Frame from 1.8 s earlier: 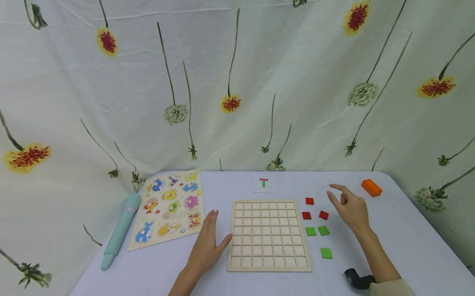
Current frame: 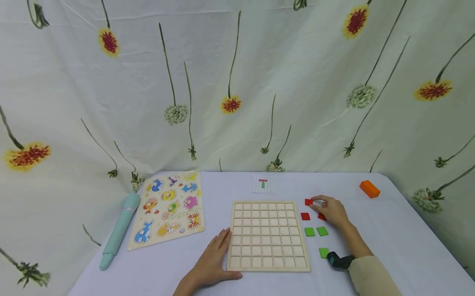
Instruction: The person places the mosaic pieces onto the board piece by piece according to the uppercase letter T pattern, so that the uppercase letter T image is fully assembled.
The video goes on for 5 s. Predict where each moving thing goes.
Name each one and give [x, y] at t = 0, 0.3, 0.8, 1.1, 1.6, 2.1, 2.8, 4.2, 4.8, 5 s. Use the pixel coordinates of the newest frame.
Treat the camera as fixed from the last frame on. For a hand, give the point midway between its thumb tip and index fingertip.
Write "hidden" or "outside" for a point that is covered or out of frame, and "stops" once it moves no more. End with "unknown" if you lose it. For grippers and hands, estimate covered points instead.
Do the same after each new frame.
red square mosaic tile: [308, 201] [309, 202] [312, 202] [312, 205] [293, 211] [267, 212] [256, 212] stops
right hand: [302, 203] [302, 202] [305, 204] [305, 206] [285, 211] [259, 212] [248, 212] [290, 214] [296, 215] [296, 216]

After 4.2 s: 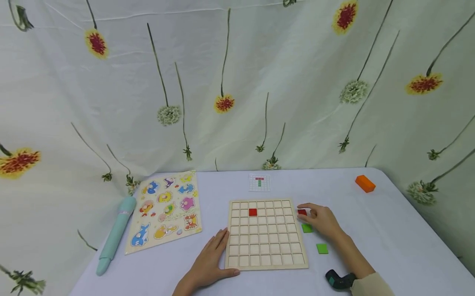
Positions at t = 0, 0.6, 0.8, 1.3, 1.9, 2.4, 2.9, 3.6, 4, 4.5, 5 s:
red square mosaic tile: [302, 212] [302, 212] [302, 213] [302, 212] [288, 211] [264, 211] stops
right hand: [287, 212] [293, 212] [293, 213] [294, 212] [280, 211] [256, 212] [253, 211] [254, 210] [269, 209] [304, 210] [311, 211]

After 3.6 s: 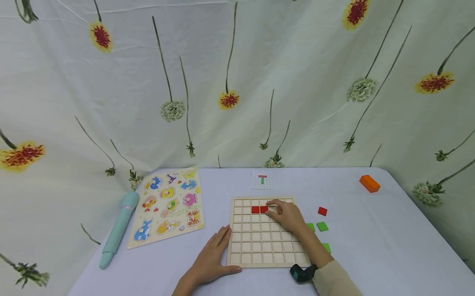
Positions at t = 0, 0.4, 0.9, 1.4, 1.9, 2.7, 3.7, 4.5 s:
red square mosaic tile: [322, 211] [322, 211] [322, 211] [323, 211] [323, 211] [323, 210] [299, 209] [274, 208]
right hand: [256, 208] [271, 207] [307, 209] [314, 210] [314, 211] [315, 211] [291, 210] [266, 207]

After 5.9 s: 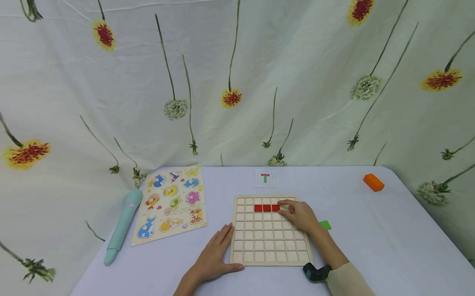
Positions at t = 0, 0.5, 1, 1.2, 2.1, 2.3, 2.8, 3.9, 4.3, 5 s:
green square mosaic tile: [312, 226] [312, 226] [312, 226] [312, 226] [312, 224] [308, 223] [287, 219] [267, 215] stops
right hand: [268, 207] [292, 212] [302, 223] [303, 225] [302, 225] [299, 224] [278, 219] [258, 215] [258, 215] [264, 218]

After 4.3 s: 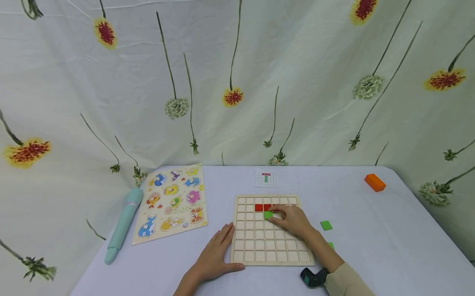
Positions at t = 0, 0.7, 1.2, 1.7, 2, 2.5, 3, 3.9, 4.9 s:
green square mosaic tile: [327, 225] [327, 225] [327, 225] [327, 225] [326, 225] [327, 225] [318, 221] [272, 222] [269, 224]
right hand: [259, 215] [265, 218] [298, 223] [317, 225] [316, 225] [318, 225] [310, 222] [263, 222] [259, 224]

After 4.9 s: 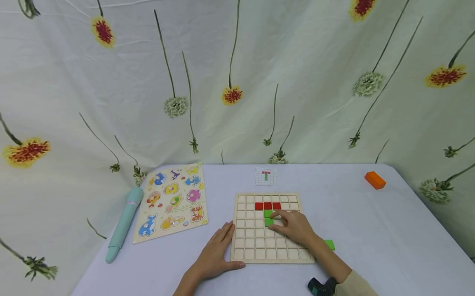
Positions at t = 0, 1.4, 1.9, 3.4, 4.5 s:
green square mosaic tile: [330, 244] [330, 244] [329, 244] [291, 232] [269, 231]
right hand: [259, 222] [316, 242] [320, 244] [283, 234] [260, 232]

